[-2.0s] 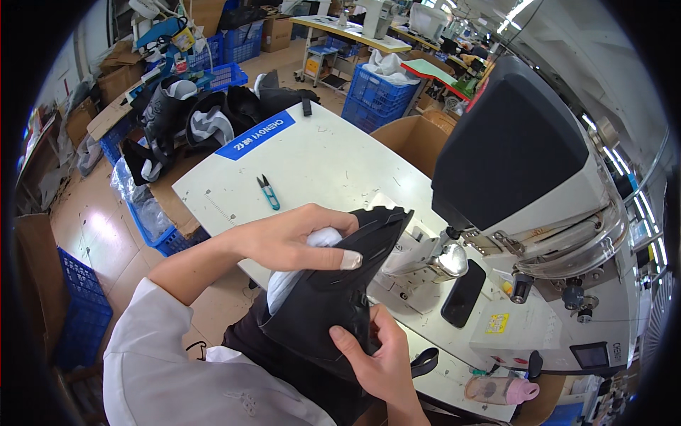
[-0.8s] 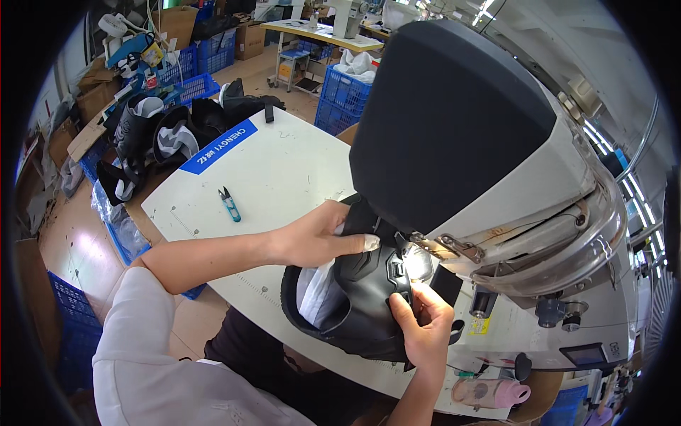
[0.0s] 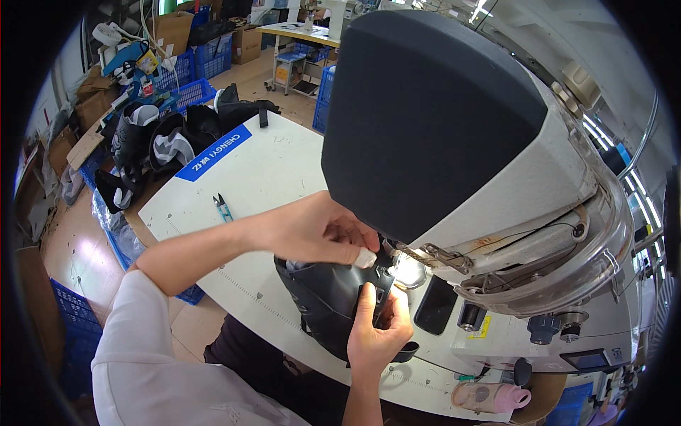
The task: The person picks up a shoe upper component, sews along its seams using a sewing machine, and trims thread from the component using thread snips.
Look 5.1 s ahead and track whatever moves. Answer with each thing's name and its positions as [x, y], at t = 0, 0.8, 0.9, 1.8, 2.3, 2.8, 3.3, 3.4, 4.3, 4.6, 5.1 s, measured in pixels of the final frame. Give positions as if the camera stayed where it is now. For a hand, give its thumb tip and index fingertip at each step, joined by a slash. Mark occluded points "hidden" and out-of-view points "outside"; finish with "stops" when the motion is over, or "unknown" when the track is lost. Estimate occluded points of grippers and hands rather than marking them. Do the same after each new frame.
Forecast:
left hand: [363, 261]/[358, 254] [376, 267]/[374, 254] [377, 267]/[374, 254] [375, 262]/[376, 256] [370, 262]/[374, 254] [372, 262]/[377, 251] [371, 268]/[371, 255] [373, 270]/[372, 256] [375, 261]/[375, 252] [377, 253]/[374, 245] [367, 288]/[348, 266]
right hand: [368, 289]/[371, 290] [372, 283]/[371, 285] [374, 284]/[372, 285] [374, 283]/[378, 276] [373, 285]/[375, 281] [517, 355]/[535, 359] [506, 358]/[528, 360] [507, 358]/[528, 360] [354, 309]/[389, 296] [355, 301]/[390, 290] [348, 318]/[375, 321]

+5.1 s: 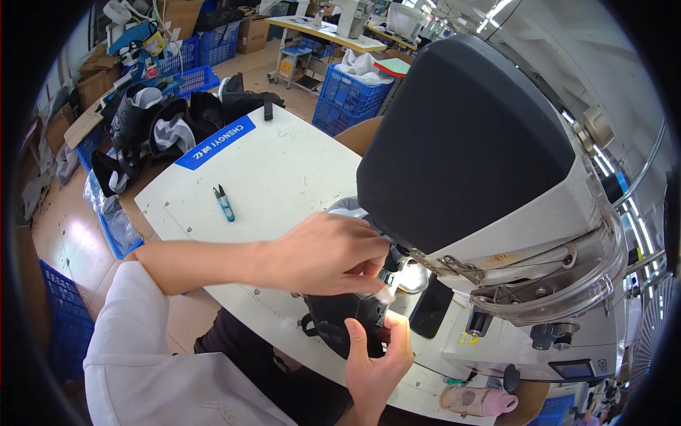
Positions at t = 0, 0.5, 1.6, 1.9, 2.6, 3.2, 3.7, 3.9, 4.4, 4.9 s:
black shoe upper: [340, 304] [339, 299] [341, 285] [340, 282] [359, 285] [362, 288] [353, 295] [354, 266] [356, 257] [360, 272]
left hand: [372, 291]/[355, 268] [375, 280]/[357, 271] [377, 278]/[369, 259] [382, 277]/[369, 258] [359, 320]/[376, 288] [357, 297]/[374, 269] [358, 287]/[368, 248] [378, 326]/[403, 309] [352, 306]/[390, 300] [345, 294]/[384, 293]
right hand: [350, 319]/[376, 323] [355, 321]/[378, 322] [371, 297]/[385, 299] [377, 293]/[385, 294] [396, 306]/[415, 288] [398, 298]/[416, 283] [400, 294]/[413, 286] [452, 292]/[446, 290] [415, 266]/[409, 260] [420, 270]/[415, 270]

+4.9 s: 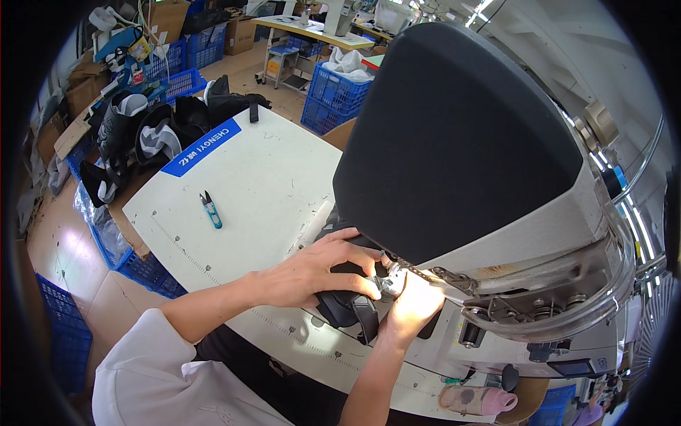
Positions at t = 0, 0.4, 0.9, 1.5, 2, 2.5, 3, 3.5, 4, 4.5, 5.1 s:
black shoe upper: [349, 277] [345, 279] [341, 252] [331, 258] [347, 278] [344, 270] [348, 268] [354, 269] stops
left hand: [335, 300]/[375, 299] [336, 298]/[373, 294] [342, 318]/[374, 291] [356, 315]/[379, 303] [331, 290]/[358, 287] [340, 278]/[365, 271] [363, 298]/[384, 257] [341, 240]/[340, 209] [338, 280]/[368, 277] [345, 282]/[372, 282] [346, 273]/[374, 268]
right hand: [411, 272]/[406, 273] [406, 277]/[419, 265] [414, 279]/[409, 273] [405, 284]/[400, 280] [399, 281]/[398, 279] [402, 285]/[404, 280] [384, 350]/[406, 295] [394, 284]/[413, 264] [392, 288]/[397, 273] [395, 280]/[398, 276] [398, 272]/[392, 280]

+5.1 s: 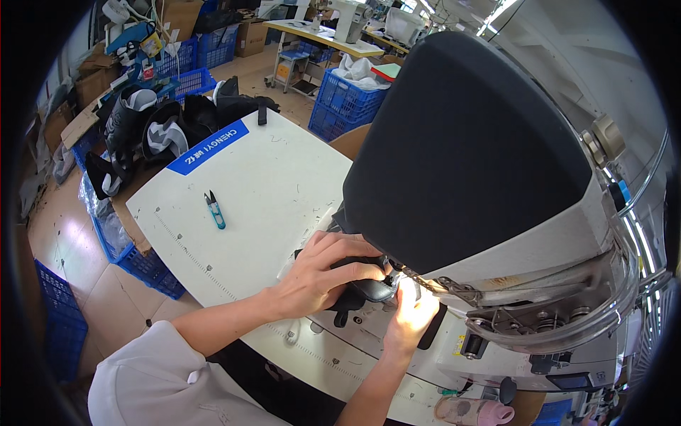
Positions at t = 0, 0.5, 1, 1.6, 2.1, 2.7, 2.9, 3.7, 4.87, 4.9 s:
black shoe upper: [356, 277] [359, 277] [355, 280] [350, 283] [350, 280] [348, 276] [349, 276] [354, 279] [303, 212] [296, 212]
left hand: [347, 280]/[377, 276] [350, 280]/[379, 275] [343, 287]/[373, 281] [332, 300]/[366, 304] [336, 291]/[367, 298] [337, 291]/[366, 294] [339, 287]/[368, 291] [347, 282]/[367, 281] [289, 175]/[283, 148] [276, 163]/[267, 138]
right hand: [400, 282]/[394, 289] [409, 281]/[403, 291] [410, 287]/[407, 284] [404, 306]/[402, 291] [395, 302]/[399, 285] [368, 307]/[395, 284] [367, 312]/[394, 282] [383, 301]/[399, 283] [329, 306]/[337, 303] [313, 302]/[320, 297]

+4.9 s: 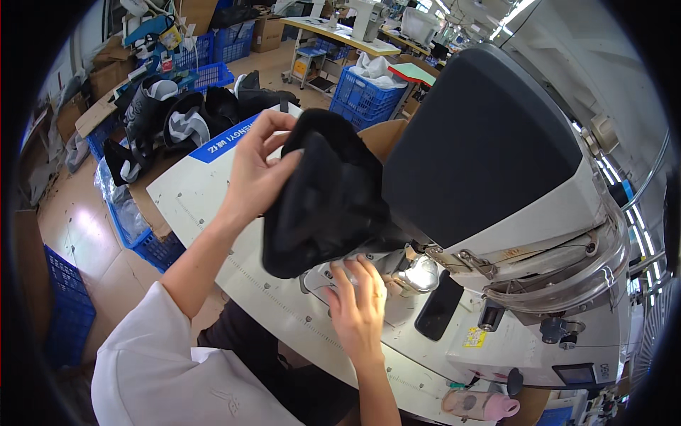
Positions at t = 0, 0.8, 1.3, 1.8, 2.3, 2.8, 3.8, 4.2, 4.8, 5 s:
black shoe upper: [325, 197] [331, 321] [345, 304] [346, 303] [348, 299] [349, 296] [339, 326] [308, 325] stops
teal thread snips: [243, 195] hidden hidden hidden hidden hidden [237, 204] [223, 242] [226, 301] [221, 302]
left hand: [307, 151]/[300, 127] [372, 240]/[365, 251] [404, 241]/[412, 230] [403, 245]/[408, 236] [399, 241]/[405, 231] [399, 236]/[411, 229] [238, 223]/[242, 203] [203, 238]/[214, 228] [220, 309]/[223, 294] [212, 307]/[213, 295]
right hand: [334, 286]/[342, 281] [378, 314]/[381, 318] [396, 304]/[391, 305] [393, 304]/[394, 300] [400, 298]/[392, 298] [400, 294]/[399, 293] [292, 351]/[306, 343] [256, 342]/[265, 340] stops

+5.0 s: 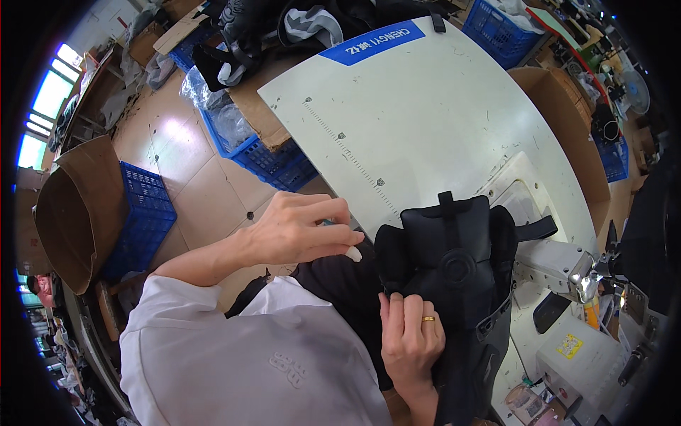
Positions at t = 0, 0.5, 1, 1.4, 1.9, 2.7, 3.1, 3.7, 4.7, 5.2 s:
black shoe upper: [455, 296] [456, 295] [457, 294] [457, 293] [441, 288] [446, 283] [446, 284] [457, 308] stops
teal thread snips: [346, 236] [364, 265] [361, 244] [354, 233] [412, 172] [438, 180] [441, 187] [473, 273] [483, 282] [477, 271]
left hand: [347, 253]/[354, 241] [356, 274]/[362, 259] [348, 252]/[346, 240] [350, 247]/[354, 231] [412, 187]/[431, 170] [435, 193]/[455, 186] [438, 191]/[455, 188] [454, 276]/[470, 257] [463, 280]/[480, 268] [455, 266]/[469, 256]
right hand: [390, 297]/[401, 302] [390, 295]/[401, 303] [394, 295]/[404, 300] [388, 297]/[401, 298] [387, 330]/[402, 335] [388, 334]/[400, 331] [390, 334]/[404, 331] [514, 347]/[557, 353] [505, 354]/[542, 362] [492, 355]/[533, 369]

